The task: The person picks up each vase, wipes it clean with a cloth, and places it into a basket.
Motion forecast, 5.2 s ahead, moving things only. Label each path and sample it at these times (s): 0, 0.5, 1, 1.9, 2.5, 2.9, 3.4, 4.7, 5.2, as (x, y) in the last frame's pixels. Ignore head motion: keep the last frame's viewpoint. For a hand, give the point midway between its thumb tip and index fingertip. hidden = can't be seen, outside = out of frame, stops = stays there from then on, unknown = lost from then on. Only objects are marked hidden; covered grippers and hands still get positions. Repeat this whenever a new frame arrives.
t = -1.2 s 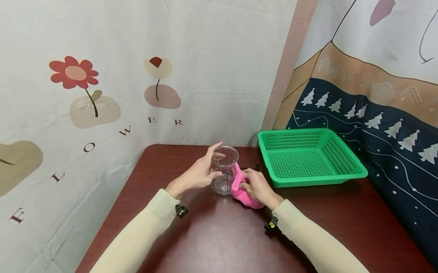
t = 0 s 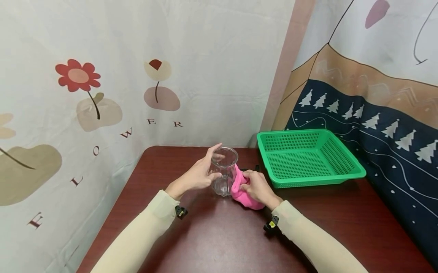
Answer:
pink cloth with black trim: (242, 190) (242, 189) (240, 184) (242, 171) (240, 172) (239, 173) (239, 175) (243, 191) (244, 191)
right hand: (232, 183) (232, 178) (231, 170) (234, 157) (232, 159) (232, 159) (232, 165) (232, 183) (233, 184)

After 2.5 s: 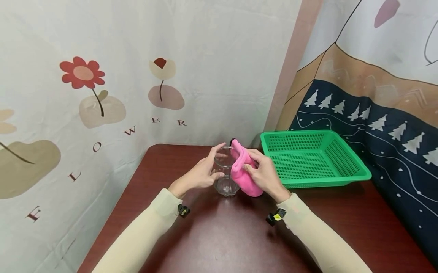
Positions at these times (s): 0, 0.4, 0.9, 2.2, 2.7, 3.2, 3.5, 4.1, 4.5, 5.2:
pink cloth with black trim: (243, 171) (242, 172) (242, 175) (246, 190) (246, 191) (246, 190) (246, 190) (245, 190) (245, 186) (242, 181)
right hand: (235, 158) (235, 159) (235, 164) (235, 182) (236, 184) (236, 184) (235, 183) (234, 179) (234, 174) (233, 166)

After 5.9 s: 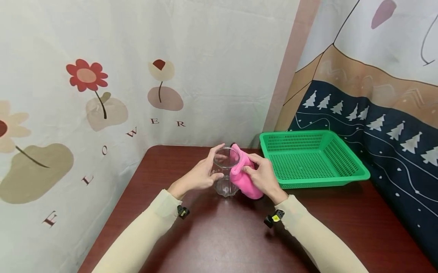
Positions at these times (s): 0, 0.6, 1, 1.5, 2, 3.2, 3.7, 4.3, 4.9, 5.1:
pink cloth with black trim: (243, 175) (250, 169) (255, 173) (263, 191) (269, 204) (255, 219) (258, 217) stops
right hand: (236, 161) (243, 155) (247, 161) (255, 179) (257, 196) (242, 200) (273, 173) (304, 160) (331, 155) (334, 156)

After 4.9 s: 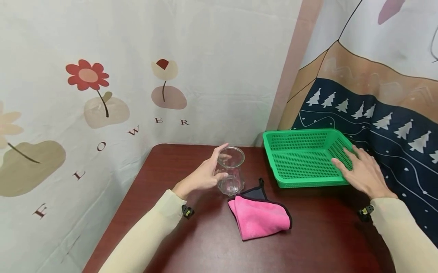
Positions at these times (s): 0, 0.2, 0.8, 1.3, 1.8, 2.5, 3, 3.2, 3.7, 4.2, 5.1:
clear glass vase: (231, 172) (231, 172) (232, 172) (232, 171) (232, 171) (235, 170) (240, 157) (244, 152) (260, 141) (282, 133) (303, 141)
left hand: (222, 160) (222, 159) (222, 160) (227, 170) (228, 173) (230, 171) (235, 159) (238, 155) (254, 144) (272, 136) (293, 142)

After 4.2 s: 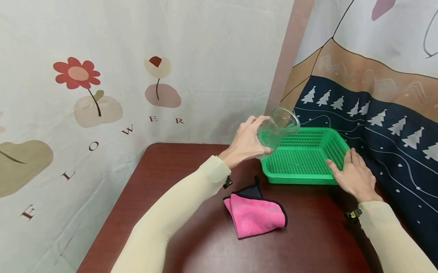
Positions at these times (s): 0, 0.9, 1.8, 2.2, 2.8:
clear glass vase: (276, 130) (298, 139) (299, 150) (298, 154) (298, 156)
left hand: (266, 134) (287, 140) (288, 149) (283, 156) (283, 154)

